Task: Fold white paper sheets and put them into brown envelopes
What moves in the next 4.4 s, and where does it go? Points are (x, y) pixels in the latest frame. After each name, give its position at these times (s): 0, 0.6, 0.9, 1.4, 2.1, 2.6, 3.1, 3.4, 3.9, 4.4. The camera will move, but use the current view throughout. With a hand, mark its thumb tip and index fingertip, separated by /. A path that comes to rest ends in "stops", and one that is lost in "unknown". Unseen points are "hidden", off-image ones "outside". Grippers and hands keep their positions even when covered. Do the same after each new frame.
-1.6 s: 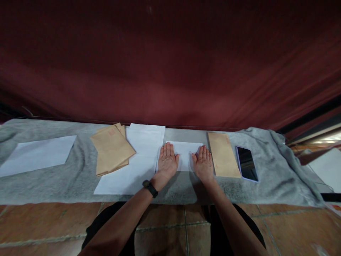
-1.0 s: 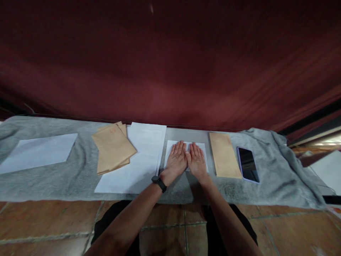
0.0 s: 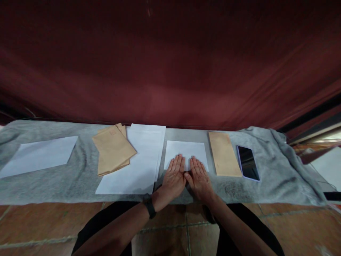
left hand: (183, 174)/(184, 159) (181, 175)/(175, 159) (183, 181)/(186, 165) (183, 180)/(178, 165) (184, 167)/(183, 154) (179, 157)/(177, 146) (184, 155)/(183, 145) (182, 154)/(177, 144) (186, 159)/(188, 147) (187, 160)/(188, 149)
right hand: (185, 175)/(190, 161) (194, 176)/(202, 161) (186, 183)/(189, 165) (192, 180)/(199, 164) (188, 165)/(193, 153) (192, 158)/(197, 149) (188, 154)/(192, 145) (190, 154)/(199, 145) (185, 156)/(185, 146) (188, 156)/(193, 146)

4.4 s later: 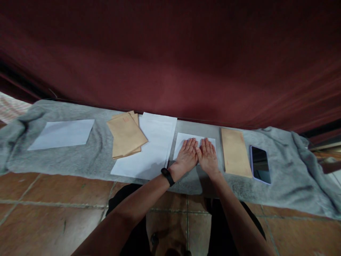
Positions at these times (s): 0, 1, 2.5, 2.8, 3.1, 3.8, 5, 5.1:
folded white paper sheet: (196, 149) (195, 149) (196, 149) (200, 142) (193, 131) (195, 153) stops
left hand: (197, 154)/(198, 143) (193, 152)/(187, 140) (194, 152)/(189, 140) (205, 159)/(201, 142) unknown
right hand: (197, 150)/(203, 141) (201, 151)/(211, 142) (213, 150)/(213, 148) (221, 143)/(217, 142) (218, 143)/(210, 143) (215, 151)/(214, 145) (214, 154)/(211, 146) (213, 153)/(211, 146)

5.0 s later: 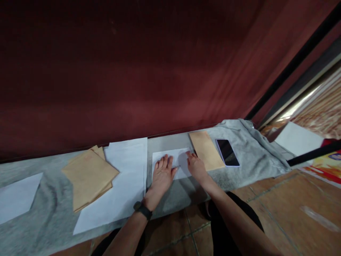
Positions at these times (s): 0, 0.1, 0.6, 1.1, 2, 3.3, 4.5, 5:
left hand: (175, 169)/(171, 159) (174, 168)/(171, 158) (172, 169)/(171, 157) (169, 164)/(165, 154) (169, 170)/(166, 159) (168, 163)/(163, 153) (177, 180)/(174, 167) (185, 197)/(177, 179)
right hand: (190, 159)/(186, 153) (189, 159)/(186, 153) (172, 161)/(170, 155) (174, 161)/(175, 152) (177, 169)/(181, 157) (175, 161)/(179, 150) (171, 172)/(166, 164) (165, 166)/(162, 157)

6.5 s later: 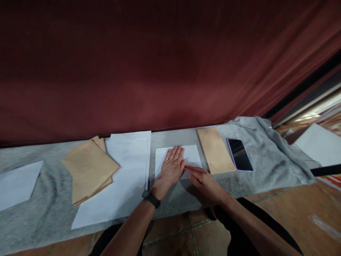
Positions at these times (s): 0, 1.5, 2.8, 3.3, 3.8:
left hand: (184, 161)/(184, 150) (174, 169)/(172, 156) (176, 164)/(176, 152) (177, 161)/(169, 149) (173, 163)/(164, 151)
right hand: (188, 179)/(181, 169) (176, 164)/(178, 151) (177, 162)/(177, 151) (180, 160)/(185, 148) (183, 161)/(190, 149)

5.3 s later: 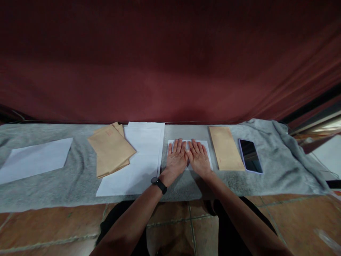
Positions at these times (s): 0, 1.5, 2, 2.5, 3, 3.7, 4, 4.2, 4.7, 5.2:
folded white paper sheet: (189, 154) (188, 154) (188, 155) (189, 155) (193, 140) (185, 163) (185, 162) (184, 155) (186, 152) (187, 153)
left hand: (185, 154)/(185, 143) (185, 161)/(179, 149) (198, 173)/(194, 157) (198, 173)/(194, 158) (180, 149)/(173, 135) (191, 164)/(195, 158) (184, 159)/(190, 156) (175, 163)/(184, 154) (177, 161)/(177, 162) (176, 162)/(176, 164)
right hand: (188, 152)/(189, 143) (196, 158)/(204, 147) (204, 153)/(205, 146) (207, 152)/(209, 151) (212, 144)/(210, 143) (190, 183)/(185, 182) (194, 182)/(189, 177) (200, 169)/(194, 166) (199, 155)/(199, 147) (201, 160)/(198, 163)

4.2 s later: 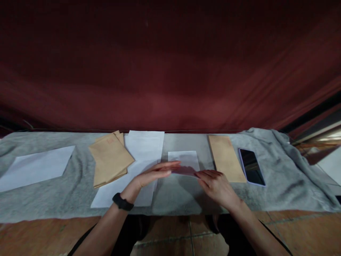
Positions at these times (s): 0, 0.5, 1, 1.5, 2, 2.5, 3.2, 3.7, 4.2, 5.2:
left hand: (172, 173)/(182, 164) (175, 171)/(176, 172) (175, 172)/(175, 174) (175, 167)/(172, 151) (175, 167)/(170, 149) (175, 167)/(172, 150) (172, 166)/(176, 159) (192, 172)/(187, 158) (186, 169)/(179, 155) (197, 190)/(197, 175)
right hand: (199, 180)/(193, 177) (198, 165)/(198, 157) (200, 170)/(198, 174) (200, 170)/(199, 170) (200, 171)/(202, 160) (190, 171)/(190, 162) (185, 171)/(187, 159) (189, 173)/(187, 160) (193, 170)/(197, 158) (190, 173)/(188, 161)

